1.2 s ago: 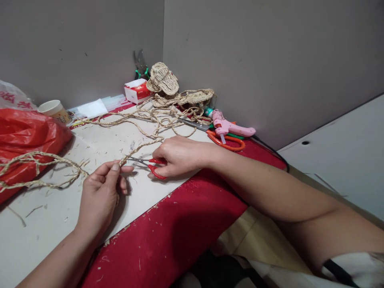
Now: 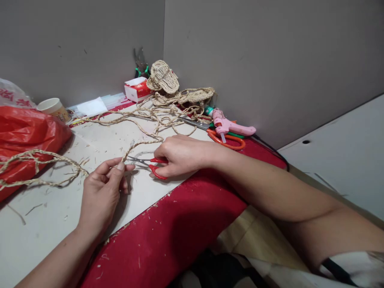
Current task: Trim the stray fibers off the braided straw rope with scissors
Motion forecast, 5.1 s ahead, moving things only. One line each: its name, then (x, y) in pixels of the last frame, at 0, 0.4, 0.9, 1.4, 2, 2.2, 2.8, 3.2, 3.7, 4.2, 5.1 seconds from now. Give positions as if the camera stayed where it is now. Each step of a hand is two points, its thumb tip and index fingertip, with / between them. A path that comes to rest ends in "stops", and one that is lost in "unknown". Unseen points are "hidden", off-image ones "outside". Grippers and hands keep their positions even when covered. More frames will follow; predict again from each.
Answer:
small red-handled scissors: (149, 163) (148, 161) (147, 167) (147, 164) (145, 166) (145, 165) (144, 165) (144, 164) (142, 160) (145, 130) (147, 125)
braided straw rope: (124, 159) (123, 159) (124, 160) (124, 159) (123, 161) (123, 161) (124, 161) (125, 161) (124, 161) (133, 161) (141, 166)
left hand: (126, 162)/(125, 162) (124, 161)/(123, 163) (127, 162)/(125, 163) (126, 162)/(124, 163) (126, 164)/(126, 165) (125, 164)/(126, 166) (127, 164)/(125, 165) (127, 165)/(126, 166) (126, 163)/(125, 164) (134, 166)/(137, 166) (143, 173)/(146, 184)
right hand: (156, 173)/(166, 168) (156, 171)/(167, 167) (154, 176)/(165, 172) (155, 171)/(164, 168) (152, 173)/(161, 170) (153, 172)/(161, 170) (152, 172)/(160, 170) (152, 171)/(161, 169) (148, 167)/(161, 168) (137, 134)/(138, 150) (138, 128)/(141, 142)

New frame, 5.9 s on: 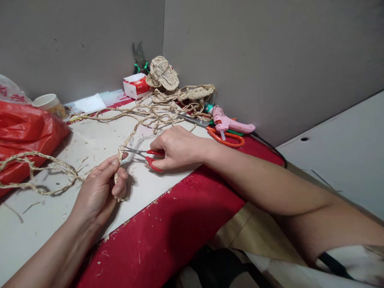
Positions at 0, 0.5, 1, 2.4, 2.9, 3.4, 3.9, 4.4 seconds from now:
small red-handled scissors: (146, 155) (145, 160) (145, 162) (147, 163) (146, 166) (148, 145) (146, 156) (142, 144)
left hand: (124, 162)/(127, 157) (125, 164)/(124, 161) (126, 164)/(126, 161) (125, 165)/(126, 165) (125, 167)/(129, 171) (123, 166)/(127, 162) (124, 163)/(127, 160) (122, 161)/(130, 156)
right hand: (152, 163)/(165, 159) (152, 167)/(161, 162) (151, 169)/(161, 165) (155, 170)/(167, 165) (154, 173)/(164, 170) (156, 154)/(170, 149) (154, 164)/(165, 161) (142, 157)/(161, 159)

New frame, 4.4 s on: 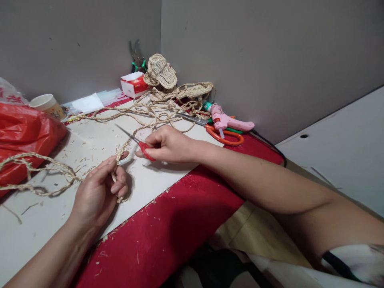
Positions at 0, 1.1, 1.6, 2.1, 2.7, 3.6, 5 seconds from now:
small red-handled scissors: (140, 144) (149, 115) (145, 156) (141, 159) stops
braided straw rope: (118, 156) (131, 158) (117, 154) (120, 157) (120, 157) (123, 158) (125, 160)
left hand: (120, 162)/(128, 156) (133, 168)/(133, 164) (119, 163)/(117, 160) (126, 164)/(120, 159) (126, 164)/(121, 160) (128, 164)/(124, 159) (131, 165)/(126, 160)
right hand: (140, 157)/(159, 159) (138, 120)/(143, 137) (152, 165)/(163, 160) (147, 164)/(153, 153) (147, 168)/(156, 161) (149, 167)/(156, 163) (146, 169)/(159, 165)

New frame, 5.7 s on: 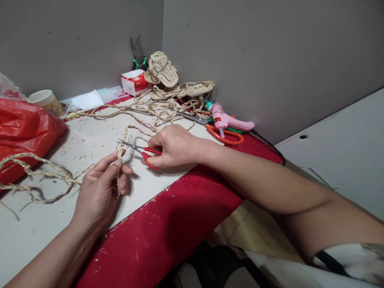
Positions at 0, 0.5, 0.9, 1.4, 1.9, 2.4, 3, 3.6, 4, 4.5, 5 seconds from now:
small red-handled scissors: (142, 151) (139, 124) (156, 103) (157, 102) (161, 91) (141, 159) (139, 159) (141, 161) (143, 143) (140, 129) (147, 115)
braided straw rope: (120, 155) (133, 160) (138, 160) (141, 164) (116, 151) (115, 153) (120, 156) (119, 157) (116, 155) (125, 156) (130, 160)
left hand: (125, 161)/(122, 156) (138, 169)/(136, 161) (139, 170)/(137, 166) (140, 169)/(140, 170) (121, 160)/(116, 161) (122, 160)/(117, 159) (127, 163)/(122, 162) (126, 163)/(121, 162) (123, 164)/(118, 158) (132, 164)/(129, 157) (134, 169)/(129, 158)
right hand: (149, 159)/(164, 156) (137, 122)/(130, 148) (151, 99)/(147, 124) (152, 97)/(149, 121) (153, 93)/(150, 118) (149, 165)/(156, 158) (146, 165)/(152, 155) (148, 165)/(155, 164) (149, 152)/(162, 151) (131, 143)/(142, 150) (138, 122)/(140, 138)

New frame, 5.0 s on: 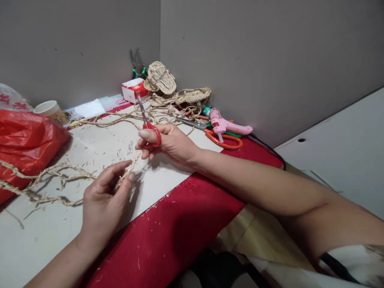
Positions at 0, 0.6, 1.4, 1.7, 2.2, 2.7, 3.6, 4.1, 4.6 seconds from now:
small red-handled scissors: (146, 124) (161, 109) (164, 105) (155, 112) (149, 128) (146, 155) (137, 171) (136, 171) (138, 165)
braided straw rope: (131, 167) (132, 164) (130, 165) (127, 164) (116, 161) (108, 161) (111, 163) (113, 161) (116, 160)
left hand: (135, 176)/(130, 165) (131, 172)/(136, 176) (130, 168)/(129, 176) (128, 168)/(124, 169) (118, 164)/(113, 163) (114, 162)/(104, 161) (116, 168)/(106, 166) (117, 165)/(109, 161) (121, 164)/(116, 163)
right hand: (138, 132)/(141, 146) (150, 115)/(152, 134) (155, 107)/(156, 129) (147, 116)/(148, 133) (141, 143)/(144, 151) (142, 174)/(157, 174) (137, 184)/(155, 191) (142, 182)/(155, 176) (145, 172)/(151, 165)

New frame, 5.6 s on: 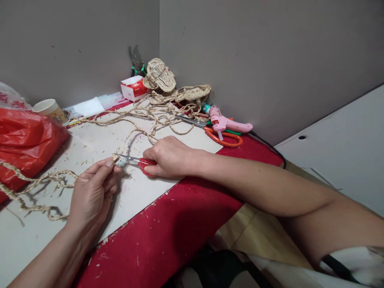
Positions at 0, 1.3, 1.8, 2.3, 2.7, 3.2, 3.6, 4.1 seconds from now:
small red-handled scissors: (138, 162) (140, 134) (147, 121) (150, 118) (152, 111) (144, 162) (145, 159) (146, 166)
braided straw rope: (116, 158) (130, 163) (138, 166) (142, 172) (128, 162) (123, 161) (124, 161) (126, 164)
left hand: (117, 162)/(117, 163) (125, 176)/(126, 166) (133, 173)/(137, 165) (145, 180)/(140, 180) (131, 168)/(128, 168) (131, 169)/(125, 165) (129, 168)/(122, 166) (131, 170)/(124, 170)
right hand: (146, 167)/(152, 167) (128, 146)/(139, 155) (145, 117)/(155, 145) (148, 114)/(158, 143) (140, 114)/(146, 132) (153, 170)/(163, 169) (153, 166)/(161, 159) (154, 172)/(162, 166)

